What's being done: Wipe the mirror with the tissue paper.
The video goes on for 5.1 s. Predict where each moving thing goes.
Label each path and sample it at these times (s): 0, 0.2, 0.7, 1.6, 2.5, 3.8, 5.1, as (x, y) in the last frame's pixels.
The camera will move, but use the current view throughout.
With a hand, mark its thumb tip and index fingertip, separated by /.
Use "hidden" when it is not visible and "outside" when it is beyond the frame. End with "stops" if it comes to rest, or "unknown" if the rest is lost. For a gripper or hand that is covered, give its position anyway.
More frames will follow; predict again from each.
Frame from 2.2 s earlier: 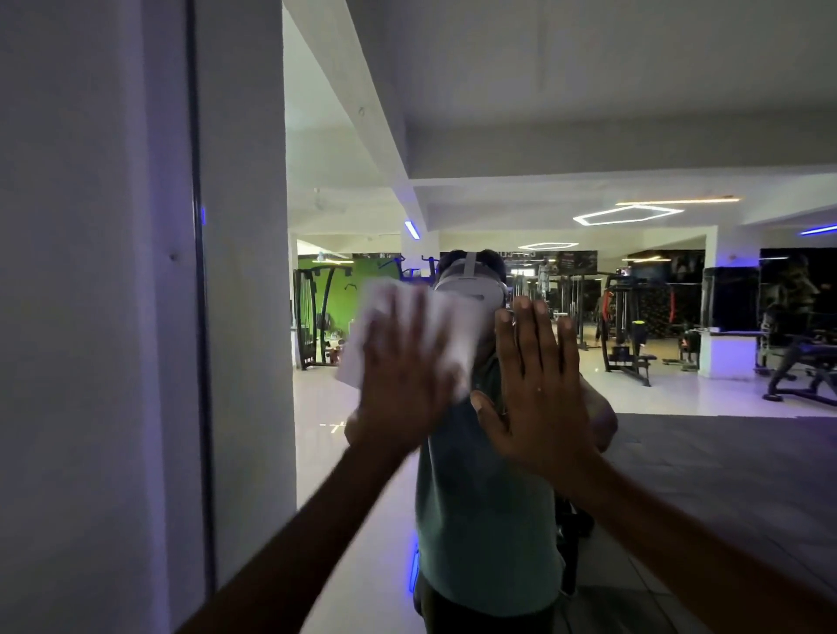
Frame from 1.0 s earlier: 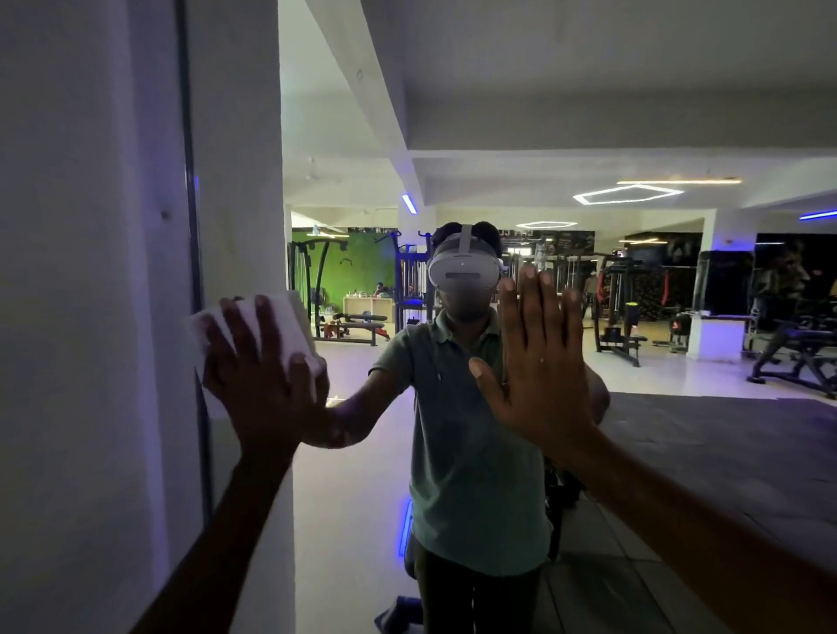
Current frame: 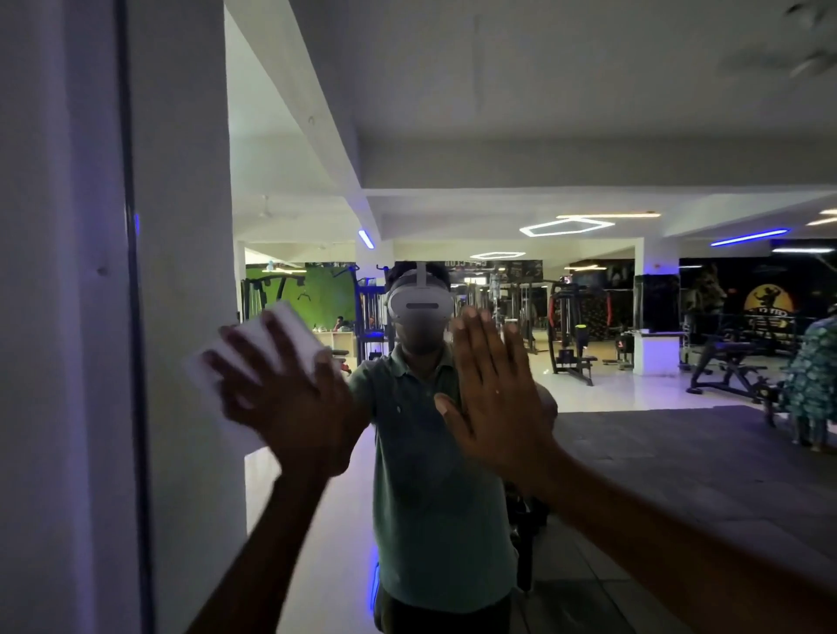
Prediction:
white tissue paper: (265, 375) (408, 339) (489, 281) (553, 225) (531, 151) (647, 193) (569, 245)
left hand: (320, 350)/(265, 316) (459, 365)/(458, 313) (533, 311)/(539, 260) (596, 252)/(614, 200) (581, 153)/(562, 101) (702, 214)/(705, 164) (608, 226)/(569, 185)
right hand: (441, 388)/(465, 320) (527, 337)/(570, 276) (570, 333)/(610, 270) (603, 298)/(662, 234) (604, 298)/(660, 236) (681, 325)/(732, 265) (733, 331)/(791, 273)

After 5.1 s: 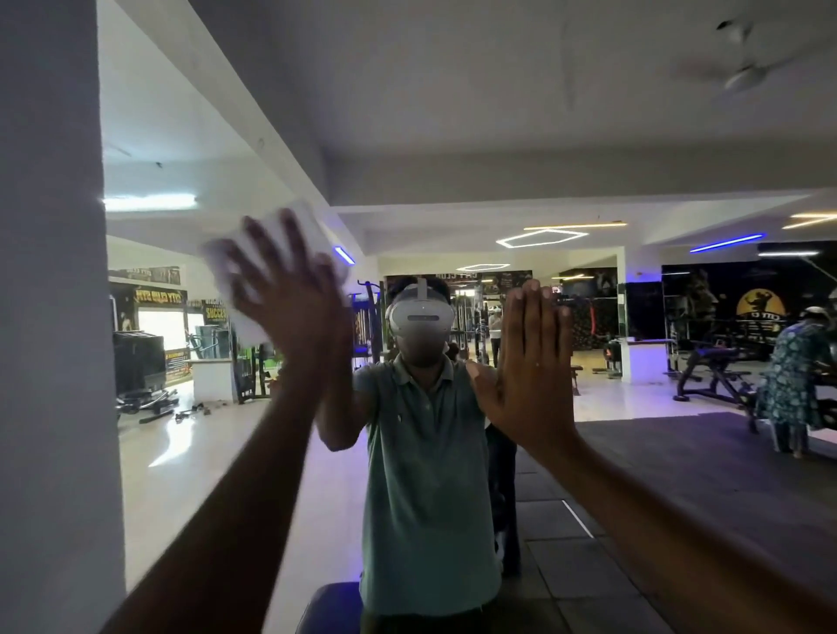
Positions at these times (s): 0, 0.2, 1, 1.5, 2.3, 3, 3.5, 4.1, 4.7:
white tissue paper: (276, 272) (429, 295) (325, 358) (362, 371) (241, 324) (256, 334) (353, 382) (338, 357) (260, 383)
left hand: (313, 251)/(273, 212) (466, 319)/(477, 269) (360, 366)/(346, 314) (399, 395)/(409, 343) (282, 317)/(243, 278) (298, 329)/(267, 286) (390, 406)/(391, 351) (383, 368)/(364, 315) (307, 397)/(290, 344)
right hand: (476, 351)/(523, 292) (477, 353)/(523, 295) (421, 416)/(457, 355) (422, 421)/(459, 363) (430, 423)/(473, 362) (431, 425)/(472, 364) (429, 427)/(472, 365) (430, 428)/(471, 366) (359, 437)/(383, 369)

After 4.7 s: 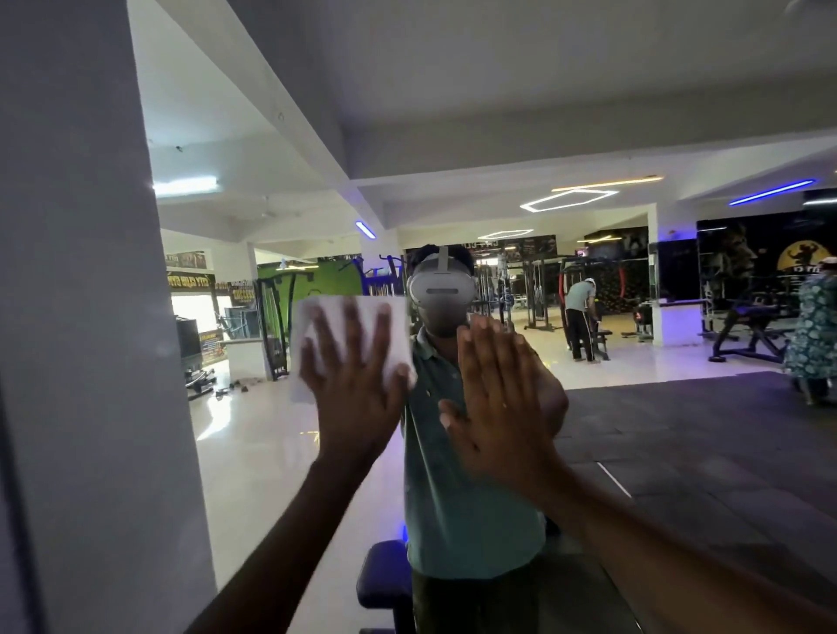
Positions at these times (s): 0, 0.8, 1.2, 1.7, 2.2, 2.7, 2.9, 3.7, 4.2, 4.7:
white tissue paper: (352, 349) (87, 370) (41, 363) (35, 327) (60, 449) (177, 489) (60, 482) (162, 511) (207, 518) (193, 556)
left hand: (398, 361)/(377, 310) (109, 358)/(60, 331) (66, 347)/(33, 317) (51, 307)/outside (98, 425)/(46, 405) (226, 495)/(201, 445) (97, 470)/(60, 436) (208, 500)/(186, 457) (252, 524)/(235, 475) (239, 570)/(228, 517)
right hand: (450, 398)/(473, 331) (330, 417)/(344, 352) (249, 399)/(261, 331) (244, 399)/(262, 334) (277, 479)/(298, 417) (265, 498)/(296, 438) (275, 515)/(298, 453) (291, 562)/(306, 498) (288, 563)/(306, 501) (288, 575)/(309, 510)

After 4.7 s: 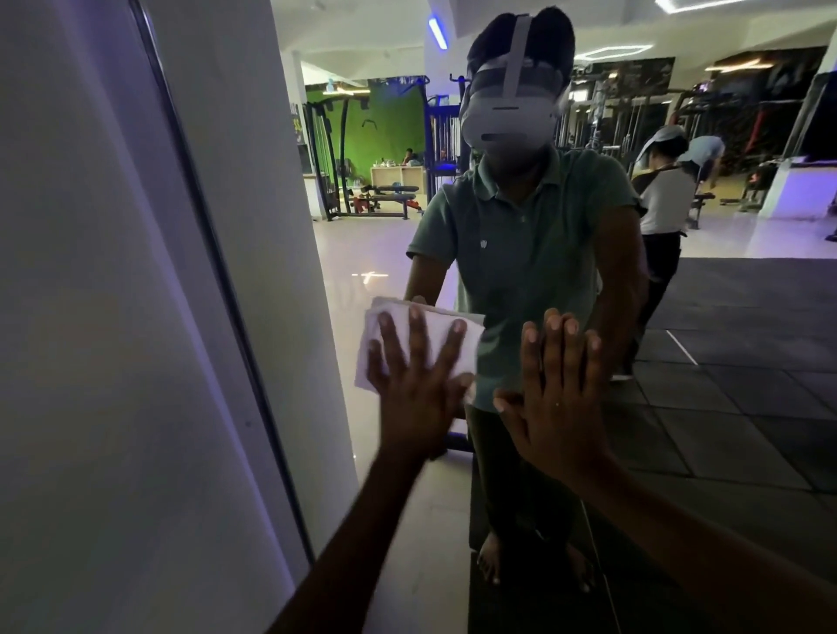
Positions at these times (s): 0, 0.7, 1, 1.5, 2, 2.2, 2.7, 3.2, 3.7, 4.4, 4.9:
white tissue paper: (418, 352) (315, 364) (318, 367) (303, 401) (322, 416) (396, 427) (392, 443) (373, 451) (440, 456) (516, 438) (568, 420)
left hand: (467, 371)/(452, 318) (346, 354)/(297, 330) (353, 355)/(305, 328) (333, 390)/(288, 366) (358, 408)/(310, 384) (442, 434)/(398, 398) (438, 442)/(386, 413) (417, 452)/(365, 425) (485, 452)/(427, 428) (562, 447)/(523, 402) (616, 433)/(580, 384)
right hand: (502, 382)/(539, 322) (480, 433)/(516, 374) (482, 434)/(518, 376) (480, 436)/(519, 378) (480, 441)/(518, 382) (477, 458)/(509, 397) (479, 461)/(511, 404) (477, 460)/(510, 403) (547, 501)/(579, 437) (663, 499)/(720, 433) (656, 493)/(714, 432)

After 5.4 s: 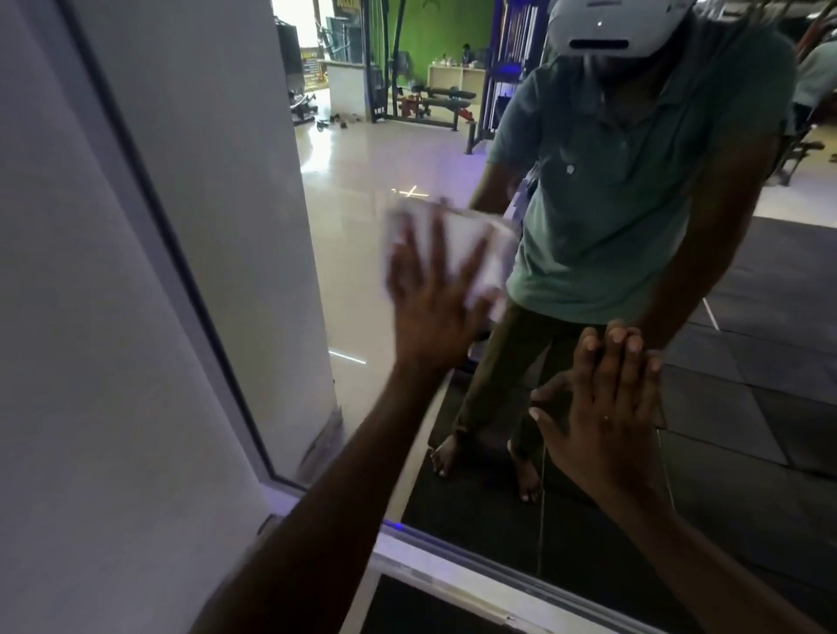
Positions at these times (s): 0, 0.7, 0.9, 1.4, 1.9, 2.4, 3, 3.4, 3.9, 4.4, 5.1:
white tissue paper: (447, 259) (466, 269) (368, 153) (327, 66) (280, 32) (297, 101) outside outside outside outside hidden
left hand: (493, 284)/(479, 227) (525, 285)/(491, 223) (417, 165)/(390, 102) (384, 61)/outside outside (331, 62)/(263, 36) outside outside outside unknown
right hand: (540, 394)/(600, 333) (551, 388)/(606, 326) (580, 319)/(656, 247) (598, 214)/(689, 109) (598, 212)/(690, 111) (597, 211)/(682, 117) outside outside outside outside unknown

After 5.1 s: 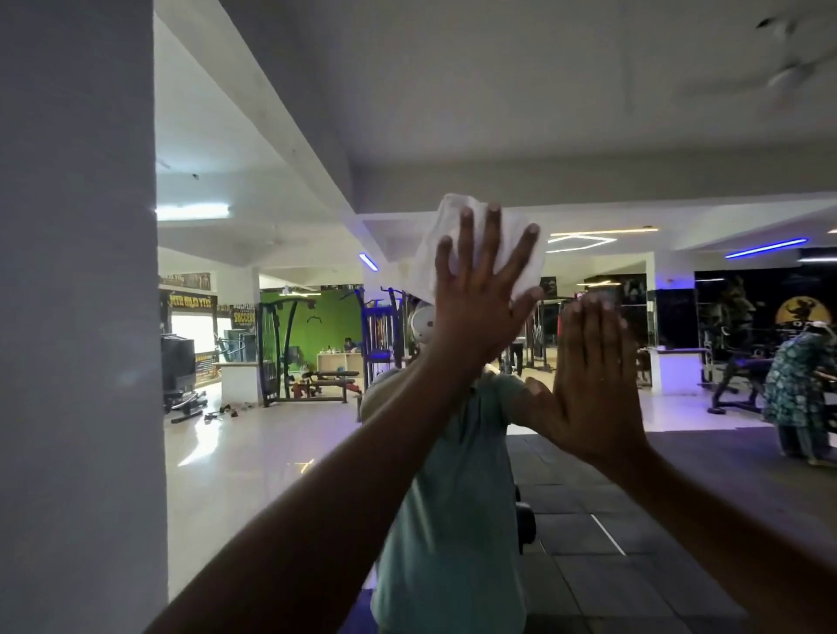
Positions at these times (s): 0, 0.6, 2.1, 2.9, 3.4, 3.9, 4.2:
white tissue paper: (481, 255) (518, 273) (440, 302) (351, 347) (343, 381) (300, 376) (470, 373)
left hand: (539, 288)/(527, 230) (570, 309)/(561, 249) (489, 276)/(457, 232) (400, 342)/(379, 290) (388, 379)/(374, 325) (339, 359)/(309, 317) (527, 379)/(513, 325)
right hand: (534, 369)/(578, 308) (577, 348)/(633, 288) (593, 364)/(639, 297) (564, 405)/(602, 340) (492, 429)/(518, 365) (502, 413)/(529, 350) (536, 412)/(562, 350)

